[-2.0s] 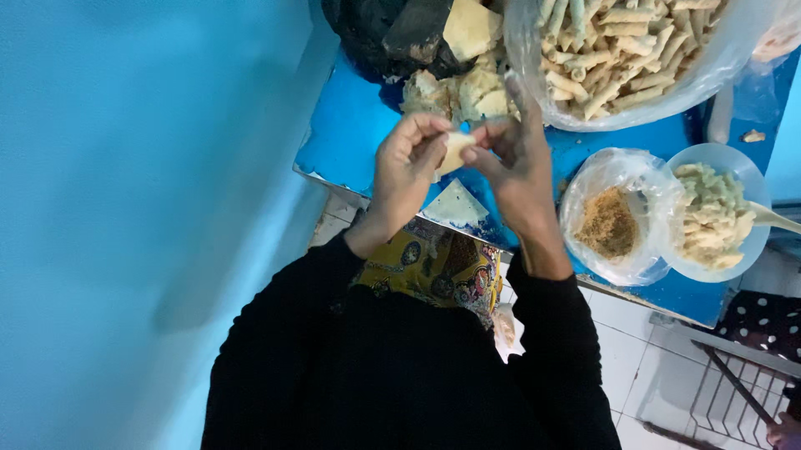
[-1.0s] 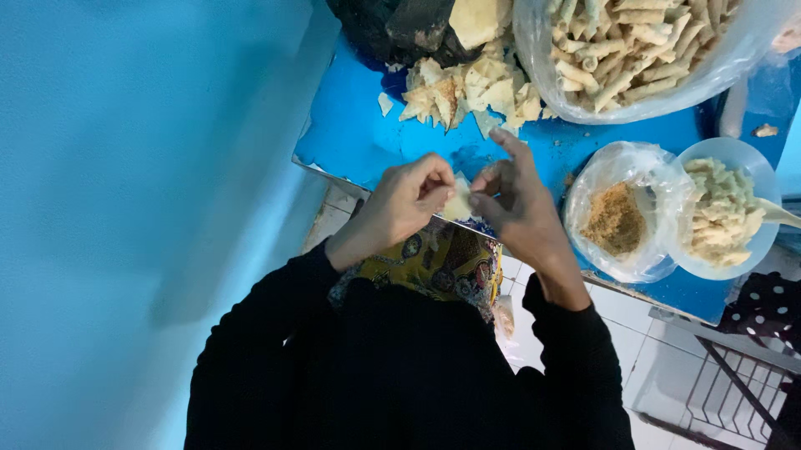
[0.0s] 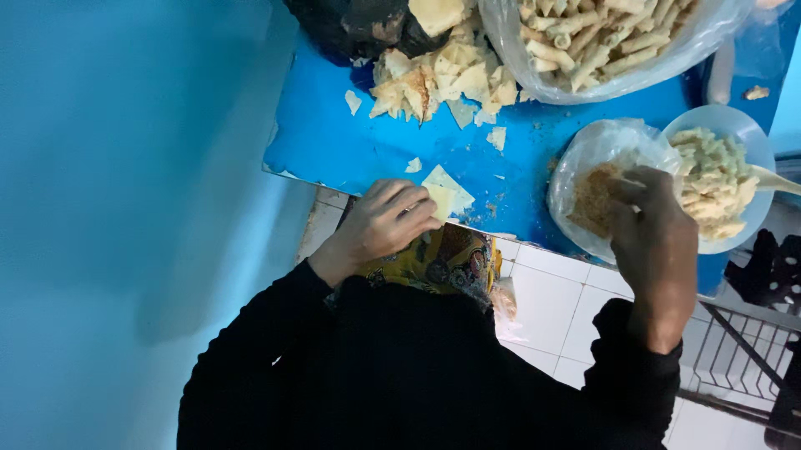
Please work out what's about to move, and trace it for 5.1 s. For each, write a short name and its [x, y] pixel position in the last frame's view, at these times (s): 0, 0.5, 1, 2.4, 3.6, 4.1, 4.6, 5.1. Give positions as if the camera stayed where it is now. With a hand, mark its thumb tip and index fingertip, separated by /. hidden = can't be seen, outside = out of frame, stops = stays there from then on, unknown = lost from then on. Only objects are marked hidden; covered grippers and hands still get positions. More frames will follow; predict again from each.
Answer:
triangular pastry wrapper: [447, 194] [447, 194] [430, 199] [444, 188] [446, 188] [448, 185] [440, 177] [443, 165]
left hand: [438, 228]/[432, 209] [409, 199]/[403, 190] [420, 203]/[409, 201] [435, 208]/[443, 196] [442, 187]/[440, 183] [436, 196]/[437, 185] [432, 212]/[429, 179] [418, 157]/[408, 108]
right hand: [615, 201]/[632, 177] [603, 206]/[618, 187] [440, 201]/[450, 182] [452, 225]/[453, 176] [461, 188]/[459, 143] [458, 194]/[465, 139] [465, 210]/[455, 170] [462, 170]/[458, 117]

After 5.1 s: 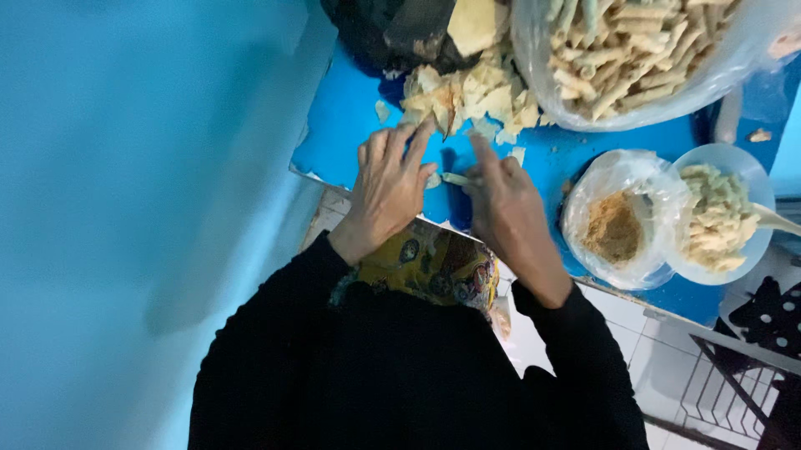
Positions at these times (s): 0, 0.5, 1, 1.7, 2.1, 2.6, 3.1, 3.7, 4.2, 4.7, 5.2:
stack of pale yellow pastry wrappers: hidden hidden [481, 49] [450, 179] [491, 187] [466, 189] [458, 190] [407, 137] [400, 140] stops
triangular pastry wrapper: hidden hidden hidden hidden hidden hidden hidden [551, 190] [465, 207] [459, 211] [468, 218]
left hand: [433, 170]/[428, 122] [435, 128]/[452, 86] [415, 85]/[456, 40] [410, 161]/[455, 115] [423, 170]/[473, 137] [436, 188]/[453, 196] [438, 196]/[456, 187] [390, 146]/[363, 112] [447, 236]/[456, 221] stops
right hand: [475, 186]/[476, 135] [485, 44]/outside [487, 57]/outside [466, 196]/[488, 170] [510, 193]/[566, 150] [465, 212]/[527, 170] [466, 203]/[515, 173] [534, 196]/[593, 161] [622, 261]/[634, 241] [676, 296]/[679, 273] [682, 282]/[685, 272]

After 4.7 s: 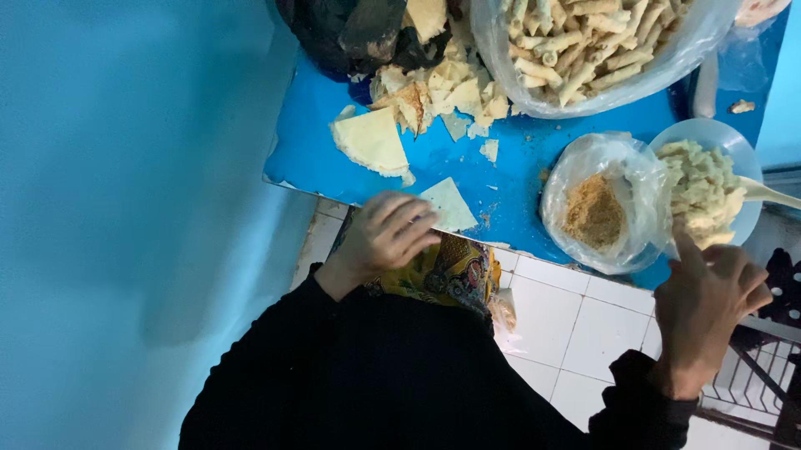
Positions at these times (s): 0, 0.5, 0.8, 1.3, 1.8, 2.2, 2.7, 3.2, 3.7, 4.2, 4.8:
left hand: [438, 239]/[434, 215] [434, 235]/[438, 219] [436, 231]/[439, 219] [439, 231]/[442, 219] [440, 231]/[443, 220] [438, 232]/[443, 220] [436, 233]/[439, 222] [435, 233]/[437, 222] [428, 225]/[428, 209] [429, 221]/[421, 214] [432, 220]/[423, 216]
right hand: [675, 276]/[677, 252] [677, 261]/[678, 251] [478, 218]/[446, 198] [491, 208]/[476, 195] [471, 215]/[445, 186] [480, 227]/[457, 200] [466, 192]/[458, 181] [504, 223]/[493, 193] [580, 208]/[592, 190] [476, 216]/[488, 200] [480, 240]/[475, 227]

